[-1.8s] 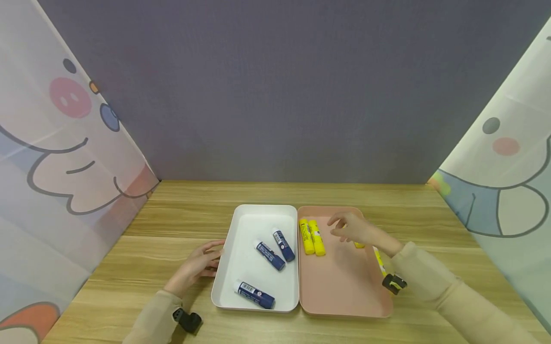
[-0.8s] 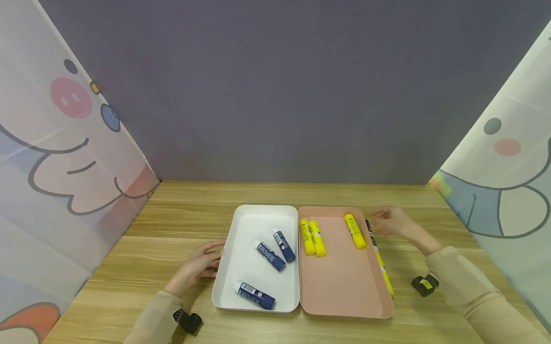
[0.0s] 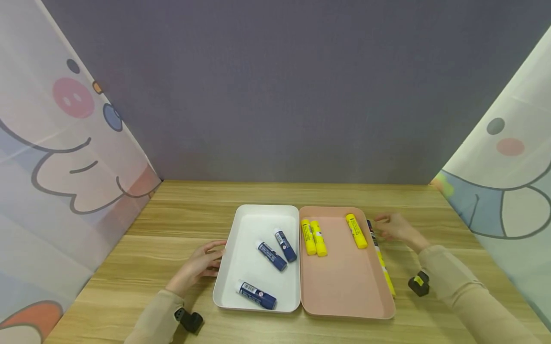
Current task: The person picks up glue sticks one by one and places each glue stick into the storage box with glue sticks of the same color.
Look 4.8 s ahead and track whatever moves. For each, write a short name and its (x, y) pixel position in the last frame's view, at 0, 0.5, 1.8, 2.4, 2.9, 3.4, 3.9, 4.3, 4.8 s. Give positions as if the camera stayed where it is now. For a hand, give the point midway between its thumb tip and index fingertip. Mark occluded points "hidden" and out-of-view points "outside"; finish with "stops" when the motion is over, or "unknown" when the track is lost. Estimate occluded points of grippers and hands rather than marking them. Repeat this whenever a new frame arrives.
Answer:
dark blue glue stick: (374, 235) (374, 235) (379, 236) (381, 232) (380, 227) (372, 224) (359, 223) (345, 224) (325, 225)
right hand: (380, 226) (377, 229) (381, 232) (383, 227) (381, 221) (373, 218) (358, 216) (342, 217) (320, 218)

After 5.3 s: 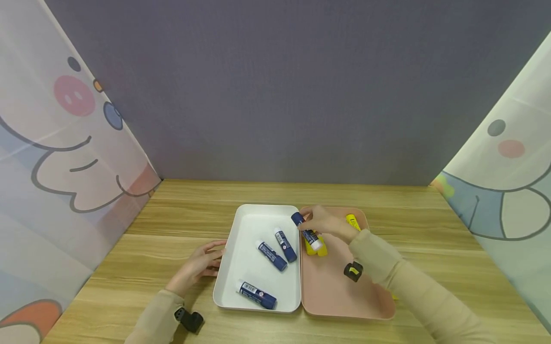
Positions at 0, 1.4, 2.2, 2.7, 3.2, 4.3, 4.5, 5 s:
dark blue glue stick: (307, 231) (276, 255) (269, 269) (267, 273) (268, 277) (265, 286) stops
right hand: (299, 224) (265, 253) (257, 271) (257, 278) (256, 280) (269, 258) (275, 254) (298, 242)

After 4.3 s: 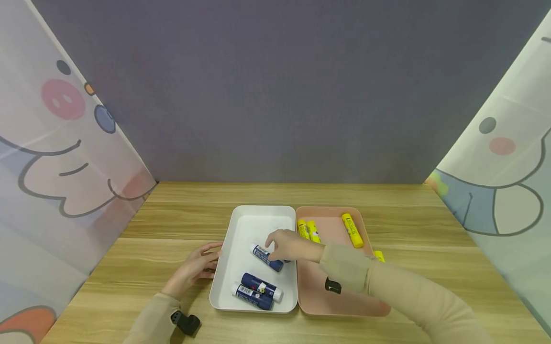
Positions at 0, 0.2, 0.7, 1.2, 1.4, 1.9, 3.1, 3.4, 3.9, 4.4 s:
yellow glue stick: (379, 257) (379, 257) (379, 257) (379, 257) (379, 257) (379, 257) (379, 257) (379, 257) (383, 271) (384, 271)
right hand: (266, 259) (271, 255) (294, 242) (327, 238) (341, 239) (368, 242) (387, 261) (388, 263) (387, 267) (387, 269)

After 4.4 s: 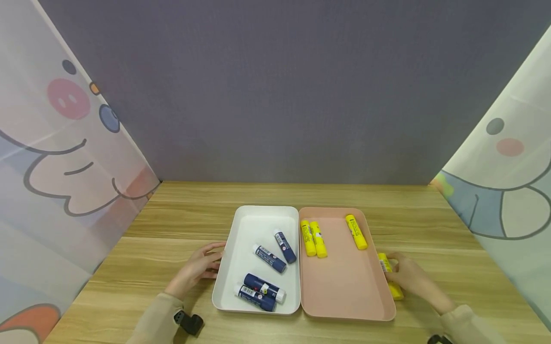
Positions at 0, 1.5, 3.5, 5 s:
yellow glue stick: (391, 276) (398, 261) (344, 241) (341, 245)
right hand: (391, 271) (401, 256) (342, 235) (342, 240)

